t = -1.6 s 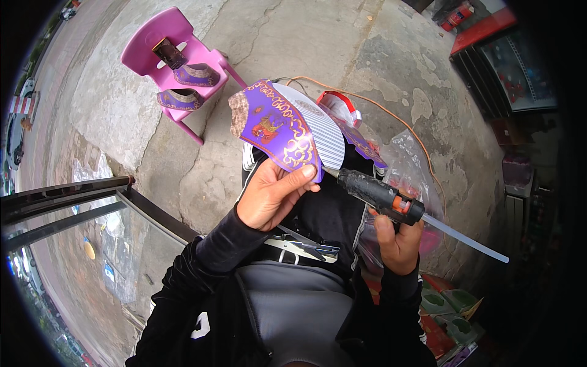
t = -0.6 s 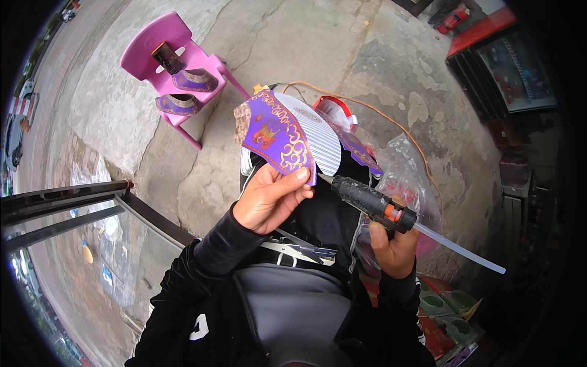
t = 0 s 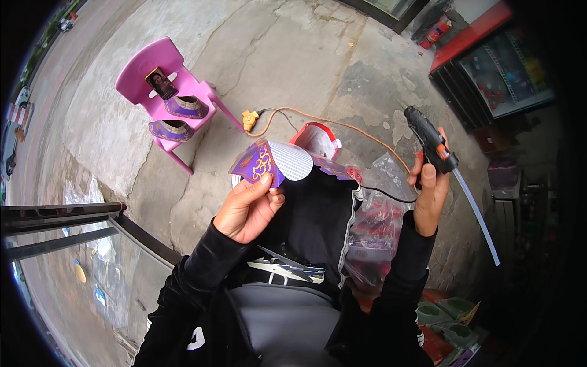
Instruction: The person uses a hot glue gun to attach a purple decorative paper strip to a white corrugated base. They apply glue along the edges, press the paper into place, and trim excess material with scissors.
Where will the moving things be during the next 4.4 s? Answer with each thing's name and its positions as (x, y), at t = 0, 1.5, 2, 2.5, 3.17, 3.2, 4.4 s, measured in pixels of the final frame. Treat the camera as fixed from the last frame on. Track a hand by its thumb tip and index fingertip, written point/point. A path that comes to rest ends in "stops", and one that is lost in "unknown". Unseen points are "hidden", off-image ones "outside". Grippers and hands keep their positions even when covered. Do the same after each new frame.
purple paper shoe with white striped sole: (277, 161) (269, 157) (274, 159) (280, 153) (281, 151) (281, 151) (301, 129)
black hot glue gun: (431, 142) (317, 130) stops
left hand: (262, 175)/(276, 166) (255, 177)/(264, 167) (260, 190)/(273, 188) (266, 188)/(275, 181) (267, 183)/(273, 174) (267, 183)/(273, 173) (288, 177)/(286, 158)
right hand: (428, 165)/(436, 138) (336, 138)/(345, 135) (306, 173)/(284, 183) (294, 182)/(289, 158) (296, 181)/(286, 155) (296, 181)/(287, 155) (302, 182)/(291, 182)

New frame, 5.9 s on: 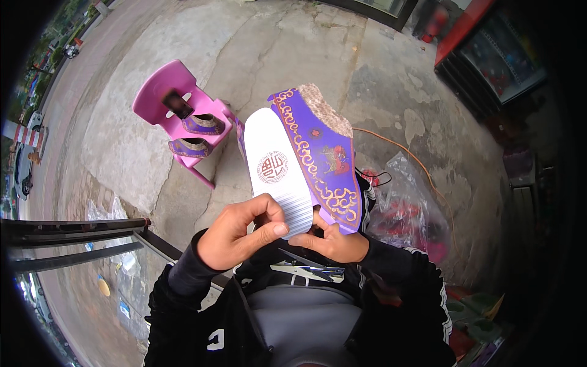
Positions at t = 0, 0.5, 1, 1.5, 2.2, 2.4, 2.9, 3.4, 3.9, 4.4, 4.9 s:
purple paper shoe with white striped sole: (293, 165) (297, 185) (291, 185) (279, 200) (287, 210) (287, 212) (284, 204) (288, 199) (294, 191) (287, 191) (270, 178)
left hand: (279, 226)/(274, 228) (271, 219)/(295, 209) (283, 266)/(301, 266) (251, 239)/(244, 221) (258, 242)/(251, 236) (258, 244)/(252, 240) (260, 238)/(249, 233) (261, 246)/(244, 232) (260, 242)/(246, 229) (222, 232)/(281, 217) (227, 192)/(247, 179)
right hand: (293, 242)/(284, 220) (280, 232)/(278, 217) (321, 214)/(322, 216) (253, 253)/(247, 238) (256, 264)/(250, 250) (255, 266)/(248, 251) (258, 265)/(251, 254) (264, 253)/(260, 244) (275, 241)/(273, 233) (298, 237)/(285, 230) (351, 163)/(339, 176)

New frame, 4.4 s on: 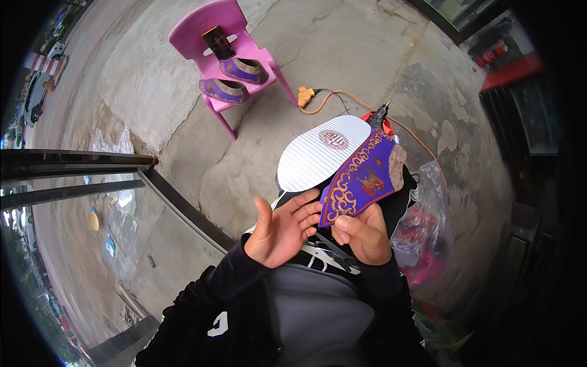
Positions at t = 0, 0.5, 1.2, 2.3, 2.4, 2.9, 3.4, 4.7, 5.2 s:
purple paper shoe with white striped sole: (341, 167) (327, 147) (297, 131) (368, 129) (362, 126) (339, 147) (344, 148) (351, 156) (352, 153)
black hot glue gun: (380, 117) (380, 117) (431, 105) (407, 213) (401, 212) (383, 216) (436, 211) stops
left hand: (256, 194)/(320, 192) (274, 150)/(300, 141) (287, 157)/(292, 125) (363, 146)/(374, 128) (348, 173)/(367, 121) (365, 200)/(364, 192) (387, 220)/(372, 199) (380, 240)/(374, 202) (380, 241)/(374, 194)
right hand: (341, 220)/(328, 208) (411, 159)/(394, 168) (424, 114)/(433, 108) (377, 213)/(401, 208) (372, 213)/(396, 208) (358, 229)/(381, 211) (420, 234)/(428, 212) (425, 230)/(429, 216) (423, 229)/(429, 214)

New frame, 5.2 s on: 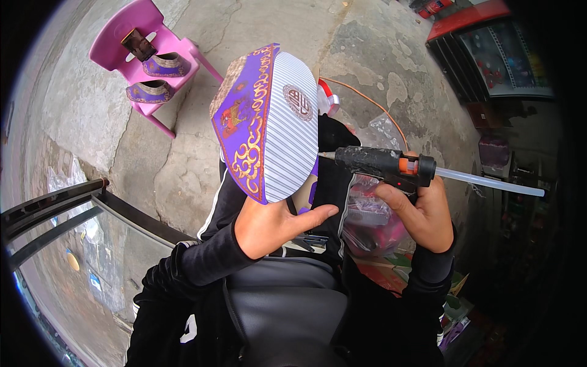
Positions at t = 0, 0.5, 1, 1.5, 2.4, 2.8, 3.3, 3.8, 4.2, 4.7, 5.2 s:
black hot glue gun: (385, 165) (382, 160) (382, 163) (384, 171) (385, 172) (383, 180) (384, 181) (384, 196) (384, 199) (380, 210) (401, 196)
right hand: (378, 193)/(382, 173) (378, 189)/(381, 163) (377, 191)/(382, 167) (378, 198)/(384, 176) (379, 202)/(386, 180) (378, 210)/(384, 188) (378, 210)/(385, 189) (377, 224)/(384, 204) (373, 228)/(383, 206) (372, 236)/(384, 211) (385, 226)/(393, 180)

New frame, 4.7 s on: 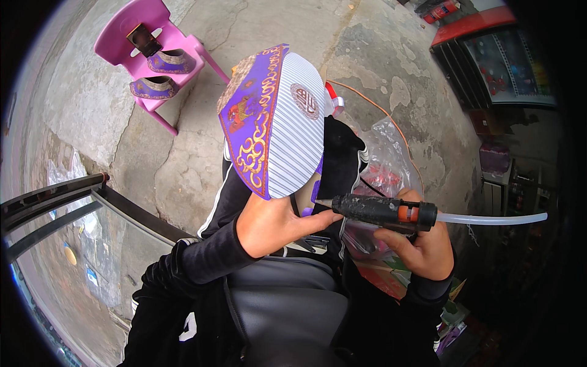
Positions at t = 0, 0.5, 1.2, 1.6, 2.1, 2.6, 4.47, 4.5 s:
purple paper shoe with white striped sole: (280, 123) (279, 122) (269, 121) (267, 120) (265, 122) (265, 121) (258, 123) (258, 123)
black hot glue gun: (385, 212) (407, 198) (352, 67) (318, 83) (326, 85) stops
left hand: (332, 220)/(316, 162) (327, 220)/(310, 160) (312, 219)/(292, 162) (313, 215)/(292, 167) (312, 217)/(291, 163) (309, 216)/(282, 166) (188, 161)/(216, 149) (188, 161)/(216, 149)
right hand: (374, 238)/(386, 214) (387, 229)/(396, 182) (356, 90)/(363, 67) (315, 113)/(322, 86) (345, 90)/(352, 86) (300, 179)/(274, 178) (262, 164)/(244, 151) (262, 163)/(246, 154)

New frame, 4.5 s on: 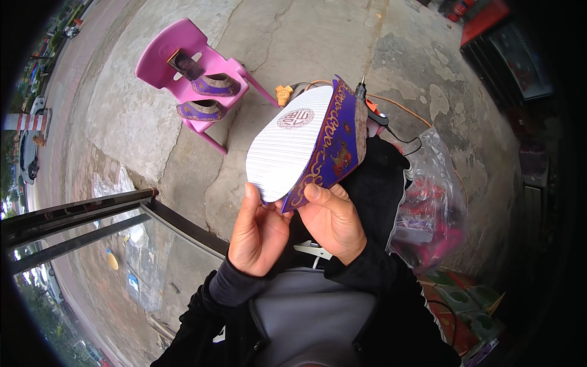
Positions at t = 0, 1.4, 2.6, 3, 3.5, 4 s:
purple paper shoe with white striped sole: (307, 147) (315, 136) (320, 137) (325, 140) (304, 141) (343, 140)
left hand: (244, 183)/(270, 171) (271, 190)/(287, 177) (276, 188)/(295, 180) (274, 183)/(294, 174) (244, 229)/(233, 175) (353, 256)/(313, 139)
right hand: (313, 184)/(297, 176) (309, 190)/(297, 175) (305, 193)/(300, 176) (307, 188)/(304, 176) (321, 172)/(308, 141) (339, 251)/(338, 152)

